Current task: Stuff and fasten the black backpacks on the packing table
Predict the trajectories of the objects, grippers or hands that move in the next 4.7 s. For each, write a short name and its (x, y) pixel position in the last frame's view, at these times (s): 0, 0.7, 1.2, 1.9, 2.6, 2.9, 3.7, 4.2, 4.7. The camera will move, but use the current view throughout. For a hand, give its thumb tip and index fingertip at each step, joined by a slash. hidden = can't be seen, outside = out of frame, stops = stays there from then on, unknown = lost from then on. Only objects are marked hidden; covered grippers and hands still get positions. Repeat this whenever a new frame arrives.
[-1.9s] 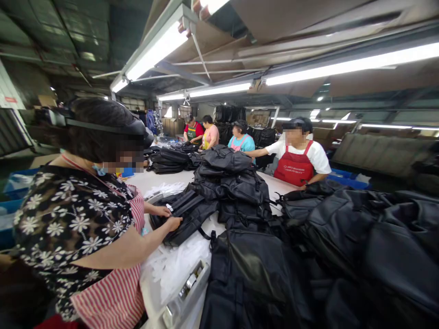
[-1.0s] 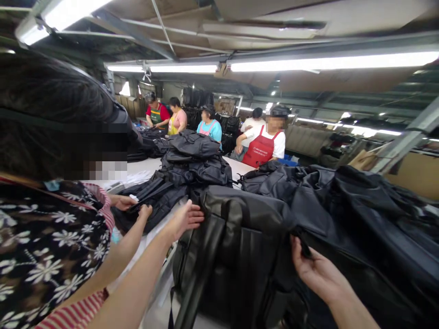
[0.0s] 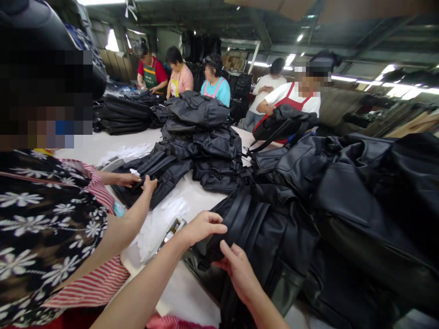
black backpack: (250, 251) (234, 240) (232, 236) (234, 238) (237, 240) (239, 240) (239, 245) (242, 244) (243, 245)
left hand: (224, 227)/(220, 230) (198, 225)/(197, 227) (195, 230)/(190, 235) (200, 234)/(197, 238) (205, 234)/(203, 233) (203, 241)/(201, 240) (190, 250)/(190, 250) (190, 244)/(191, 245) (195, 239)/(204, 231)
right hand: (221, 242)/(211, 242) (224, 197)/(222, 202) (223, 200)/(222, 204) (219, 203)/(218, 208) (215, 208)/(213, 216) (222, 206)/(219, 213) (227, 210)/(225, 218) (231, 207)/(227, 214) (226, 210)/(223, 217)

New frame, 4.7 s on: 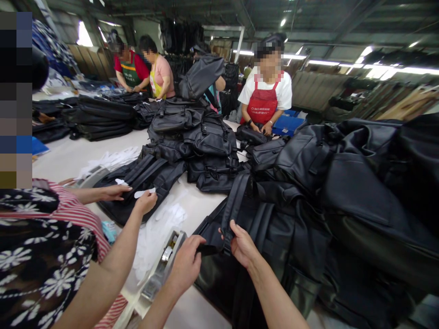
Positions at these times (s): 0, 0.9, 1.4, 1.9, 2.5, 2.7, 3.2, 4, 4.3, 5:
black backpack: (250, 256) (246, 252) (246, 246) (253, 254) (249, 252) stops
left hand: (196, 257)/(206, 246) (205, 252)/(206, 247) (200, 237)/(201, 242) (200, 238)/(202, 238) (200, 241)/(202, 236) (201, 241)/(202, 238) (200, 248)/(202, 241) (200, 244)/(203, 241) (198, 249)/(201, 244) (202, 247)/(205, 247)
right hand: (228, 219)/(225, 226) (226, 208)/(227, 211) (225, 205)/(226, 207) (199, 248)/(199, 245) (197, 246)/(199, 250) (194, 252)/(195, 257) (196, 251)/(195, 256) (209, 243)/(207, 237) (226, 225)/(226, 225) (251, 221)/(244, 229)

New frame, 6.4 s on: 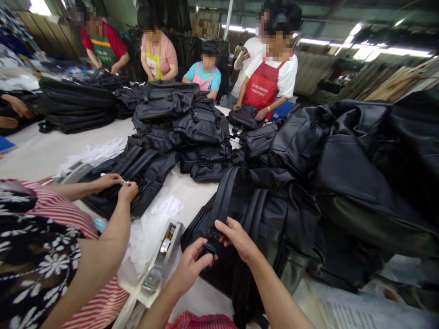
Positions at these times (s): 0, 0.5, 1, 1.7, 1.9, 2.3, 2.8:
left hand: (215, 256)/(215, 252) (211, 243)/(210, 231) (209, 244)/(208, 234) (201, 239)/(204, 242) (193, 234)/(195, 235) (192, 247)/(197, 248) (203, 244)/(200, 239)
right hand: (216, 220)/(216, 227) (217, 216)/(215, 221) (216, 216)/(215, 223) (227, 193)/(227, 199) (206, 213)/(206, 219) (181, 272)/(185, 270) (183, 272)/(185, 266)

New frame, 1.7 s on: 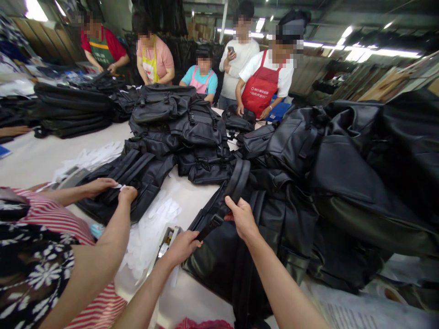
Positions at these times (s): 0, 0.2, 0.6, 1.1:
left hand: (199, 243)/(201, 246) (190, 238)/(193, 240) (189, 253)/(194, 253) (201, 249)/(198, 243)
right hand: (224, 196)/(224, 202) (203, 217)/(203, 223) (178, 279)/(183, 277) (180, 278)/(183, 273)

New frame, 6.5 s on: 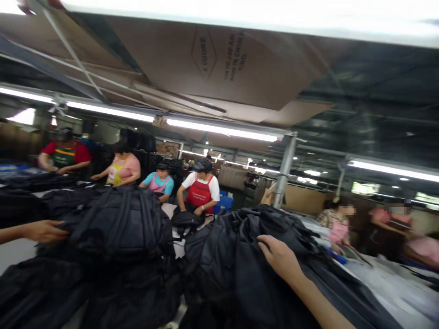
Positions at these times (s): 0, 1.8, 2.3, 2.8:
black backpack: (274, 270) (349, 315) outside outside
right hand: (262, 243)/(257, 240) (346, 257)/(334, 250) (425, 273)/(391, 254) outside/(318, 326)

